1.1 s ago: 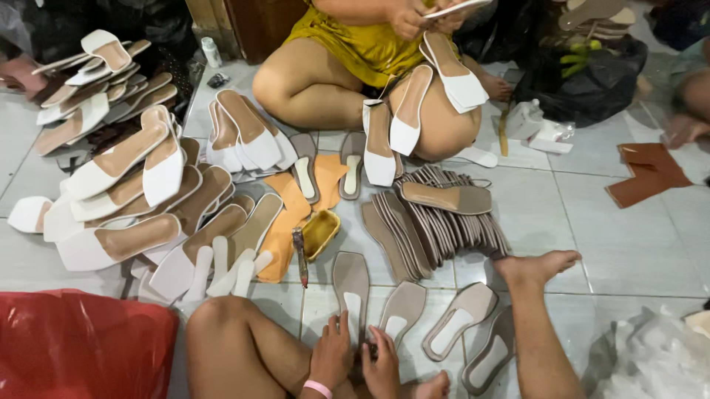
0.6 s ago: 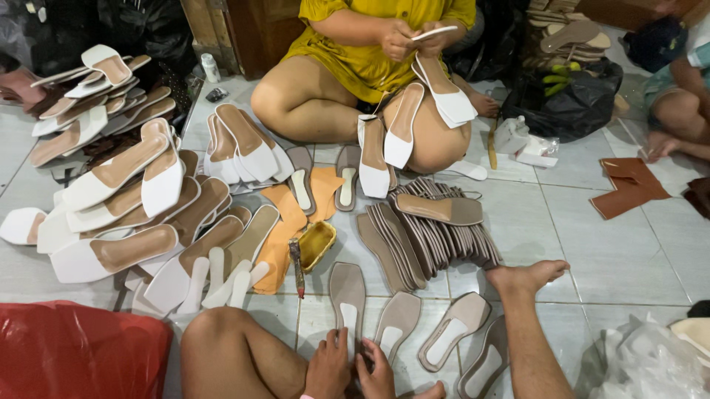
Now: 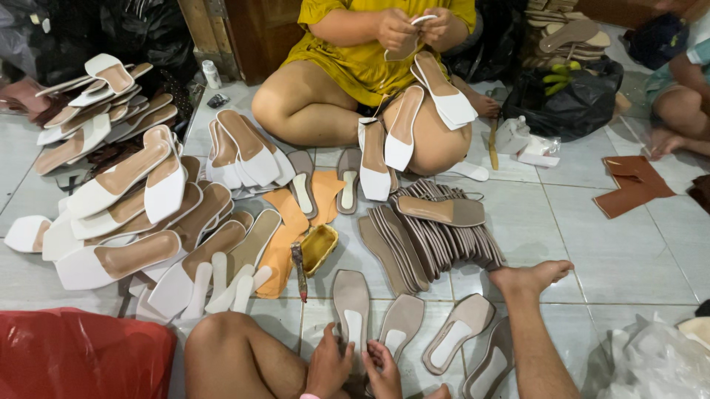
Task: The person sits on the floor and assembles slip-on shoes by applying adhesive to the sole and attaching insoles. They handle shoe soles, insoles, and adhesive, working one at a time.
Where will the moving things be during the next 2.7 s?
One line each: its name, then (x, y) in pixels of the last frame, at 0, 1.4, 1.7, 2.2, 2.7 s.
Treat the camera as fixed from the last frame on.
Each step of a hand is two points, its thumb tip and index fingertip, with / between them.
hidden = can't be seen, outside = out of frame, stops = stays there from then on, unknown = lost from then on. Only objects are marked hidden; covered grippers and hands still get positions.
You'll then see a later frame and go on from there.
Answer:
taupe sole with white pad: (352, 317) (349, 329) (359, 347) (372, 363) (358, 372)
left hand: (352, 344)/(333, 321) (350, 316)/(346, 315) (358, 343)/(356, 348) (374, 353)/(375, 353) (332, 334)/(345, 340)
right hand: (359, 343)/(366, 329) (346, 356)/(351, 340) (355, 387)/(361, 369) outside/(368, 385) outside/(363, 391)

